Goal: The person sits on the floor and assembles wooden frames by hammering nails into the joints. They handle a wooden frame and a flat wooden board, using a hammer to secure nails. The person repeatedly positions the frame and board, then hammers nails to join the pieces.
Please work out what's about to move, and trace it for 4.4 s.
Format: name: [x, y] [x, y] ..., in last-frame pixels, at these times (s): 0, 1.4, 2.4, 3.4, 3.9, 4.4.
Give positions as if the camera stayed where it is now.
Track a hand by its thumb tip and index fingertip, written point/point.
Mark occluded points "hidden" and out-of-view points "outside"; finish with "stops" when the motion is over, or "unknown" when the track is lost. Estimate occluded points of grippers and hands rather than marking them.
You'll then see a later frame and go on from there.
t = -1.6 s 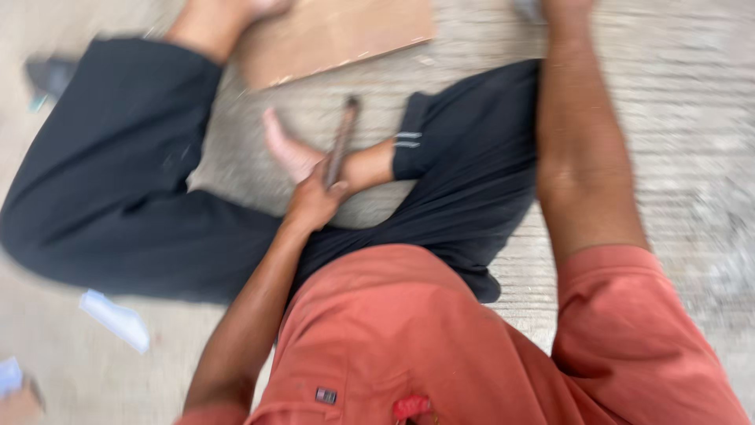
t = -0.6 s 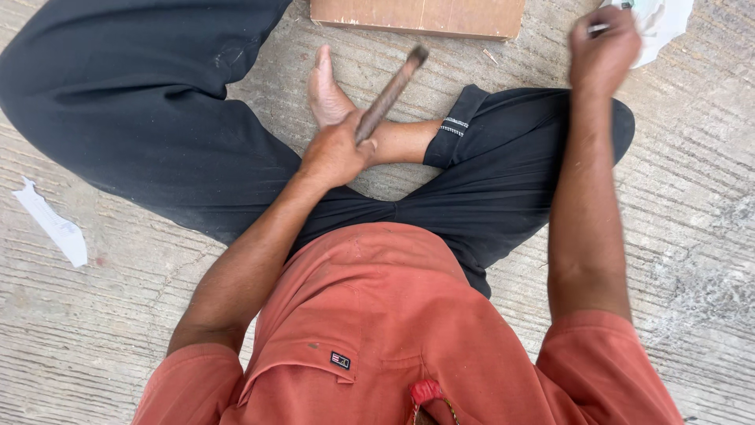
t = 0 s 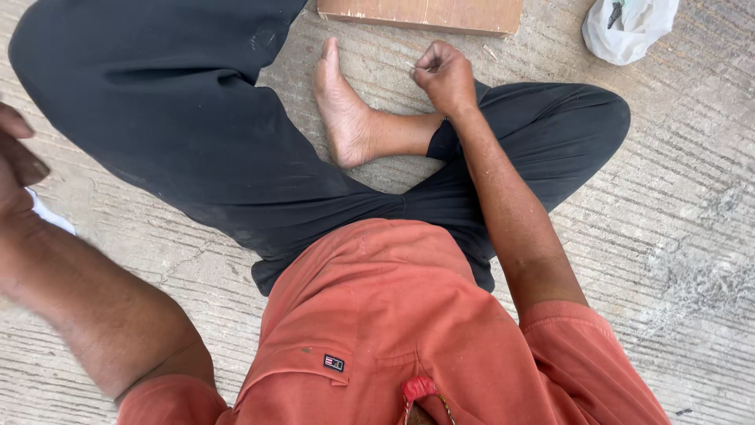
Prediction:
flat wooden board: [420, 13] outside outside stops
left hand: outside/[28, 126] [277, 126]/[274, 111] [295, 127]/[287, 107] [299, 127]/[288, 104] [302, 125]/[290, 101] [304, 123]/[291, 97]
right hand: [416, 71]/[423, 72] [358, 2]/[361, 5] [352, 25]/[361, 21] unknown

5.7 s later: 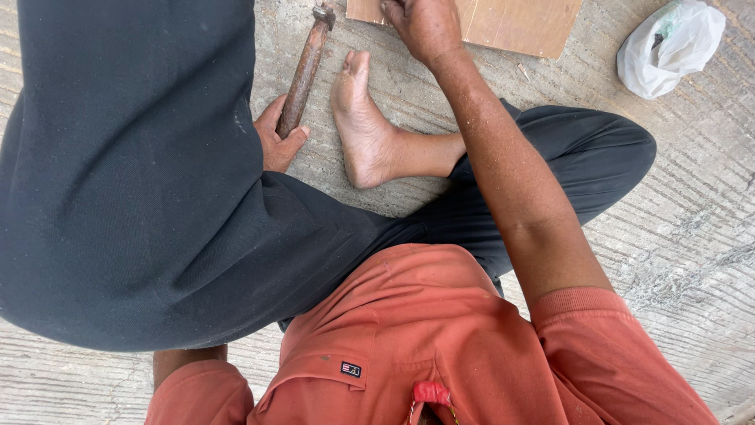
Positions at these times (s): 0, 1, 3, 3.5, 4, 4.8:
hammer with wooden handle: [304, 74] [312, 61] [316, 54] [335, 56] [330, 92] [264, 96]
flat wooden board: [486, 20] [486, 20] [486, 20] [486, 20] [486, 20] outside
left hand: [306, 130]/[291, 98] [310, 117]/[299, 81] [305, 103]/[301, 67] [310, 109]/[302, 74] [318, 111]/[313, 73] [273, 133]/[277, 115]

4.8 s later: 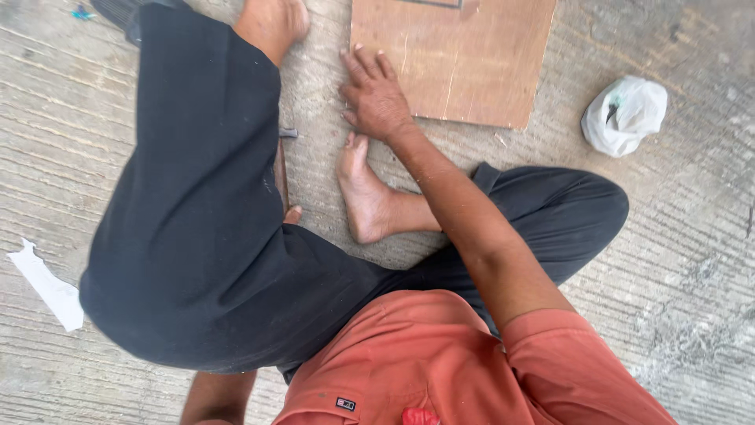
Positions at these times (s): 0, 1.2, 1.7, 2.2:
flat wooden board: [451, 57] [512, 86] [510, 73] [485, 33]
left hand: [287, 202]/[292, 187] [284, 219]/[293, 210] [175, 129]/[177, 117] unknown
right hand: [346, 116]/[347, 90] [441, 130]/[454, 88] [440, 136]/[451, 93] [429, 152]/[491, 117]

